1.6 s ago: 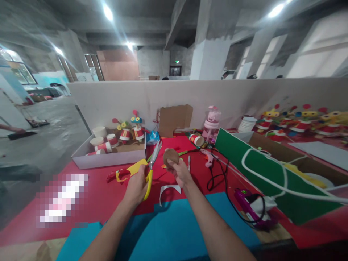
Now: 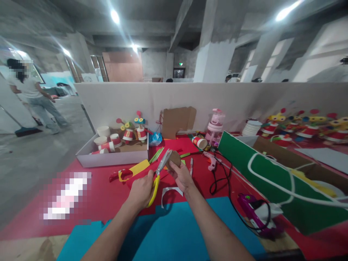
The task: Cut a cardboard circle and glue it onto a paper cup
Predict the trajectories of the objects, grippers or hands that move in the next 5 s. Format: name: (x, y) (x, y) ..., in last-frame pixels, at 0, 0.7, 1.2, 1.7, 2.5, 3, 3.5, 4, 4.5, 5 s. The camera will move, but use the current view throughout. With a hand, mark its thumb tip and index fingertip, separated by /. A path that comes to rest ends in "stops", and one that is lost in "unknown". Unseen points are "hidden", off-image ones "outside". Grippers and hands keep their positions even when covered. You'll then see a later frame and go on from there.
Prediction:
left hand: (157, 182)/(154, 177) (155, 185)/(155, 177) (153, 179)/(154, 170) (153, 178)/(153, 173) (151, 179)/(152, 172) (150, 179)/(152, 174) (150, 178)/(151, 173) (151, 179)/(152, 174) (155, 179)/(155, 177) (157, 177)/(153, 176)

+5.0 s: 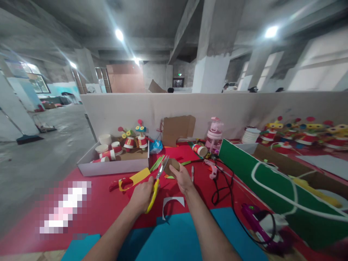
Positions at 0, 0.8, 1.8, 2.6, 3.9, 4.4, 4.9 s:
yellow-handled scissors: (158, 178) (158, 180) (158, 180) (158, 180) (159, 182) (144, 169) (138, 170)
brown cardboard circle: (172, 167) (175, 168) (176, 167) (174, 169) (175, 170) (171, 164) (153, 174)
left hand: (158, 186)/(154, 185) (157, 187)/(154, 186) (154, 189)/(153, 185) (156, 188)/(154, 187) (156, 189)/(154, 189) (152, 174)/(147, 175) (150, 175)/(144, 169)
right hand: (169, 165)/(169, 161) (172, 166)/(172, 162) (175, 165)/(174, 161) (171, 168)/(171, 164) (173, 169)/(173, 165) (175, 162)/(172, 162) (155, 176)/(153, 172)

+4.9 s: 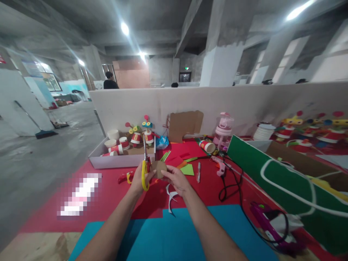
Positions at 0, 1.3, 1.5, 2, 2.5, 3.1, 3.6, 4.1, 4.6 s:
yellow-handled scissors: (145, 164) (162, 173) (162, 173) (162, 174) (157, 168) (161, 174) (161, 177) stops
brown cardboard circle: (159, 169) (181, 166) (182, 166) (181, 166) (181, 164) (181, 165) (182, 168) stops
left hand: (157, 169)/(151, 164) (157, 181)/(157, 177) (156, 182)/(157, 177) (155, 182)/(158, 178) (156, 174)/(155, 170) (158, 181)/(157, 176) (160, 183)/(158, 181) (160, 185)/(157, 183) (160, 186)/(156, 184)
right hand: (161, 171)/(159, 166) (178, 162)/(177, 160) (178, 163)/(177, 161) (178, 163)/(177, 161) (181, 162)/(182, 158) (180, 163)/(178, 160) (182, 166)/(179, 163) stops

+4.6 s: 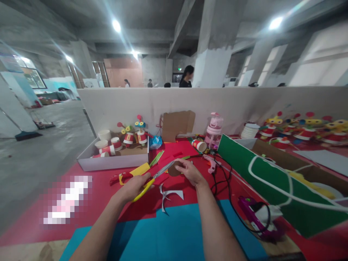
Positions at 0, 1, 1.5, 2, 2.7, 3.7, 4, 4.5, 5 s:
yellow-handled scissors: (154, 178) (153, 176) (154, 176) (154, 176) (153, 176) (150, 168) (153, 172) stops
left hand: (153, 185)/(149, 185) (153, 182)/(150, 182) (151, 183)/(150, 181) (151, 182)/(149, 182) (152, 183)/(150, 181) (151, 176)/(147, 177) (153, 180)/(150, 179) stops
right hand: (174, 167)/(172, 165) (174, 165)/(172, 163) (174, 165)/(172, 161) (174, 165)/(172, 161) (173, 165)/(172, 162) (172, 160)/(173, 159) (172, 160)/(172, 158) (171, 163)/(170, 160) (170, 164)/(169, 161)

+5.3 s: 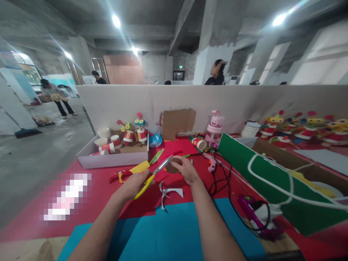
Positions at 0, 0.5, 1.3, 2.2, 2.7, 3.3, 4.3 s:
yellow-handled scissors: (154, 173) (153, 175) (149, 165) (147, 166) (148, 172) (142, 175) (142, 175)
brown cardboard circle: (173, 165) (173, 165) (175, 158) (169, 171) (175, 167) (170, 167) (167, 167)
curved white cardboard offcut: (172, 190) (172, 190) (172, 190) (172, 190) (172, 190) (170, 181) hidden
left hand: (155, 181)/(151, 180) (155, 182)/(151, 182) (147, 172)/(143, 172) (146, 173)/(141, 173) (147, 179)/(144, 173) (160, 186)/(163, 185) (162, 164)/(161, 167)
right hand: (170, 162)/(169, 160) (170, 163)/(170, 160) (178, 156)/(180, 155) (173, 168)/(171, 170) (177, 167)/(180, 173) (173, 169)/(175, 172) (172, 167)/(172, 170)

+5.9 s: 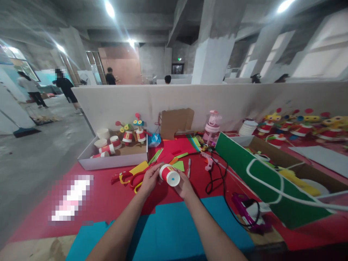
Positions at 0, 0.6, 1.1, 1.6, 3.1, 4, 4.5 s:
red and white paper cup: (169, 175) (162, 173) (160, 168) stops
left hand: (161, 168)/(164, 164) (169, 178)/(164, 166) (163, 170)/(163, 167) (161, 168)/(158, 162) (159, 177)/(158, 168) (158, 172)/(153, 154) (160, 170)/(155, 160)
right hand: (175, 168)/(173, 170) (170, 168)/(170, 172) (170, 167)/(166, 162) (171, 167)/(168, 163) (169, 174)/(168, 162) (170, 167)/(168, 166) (169, 169)/(170, 170)

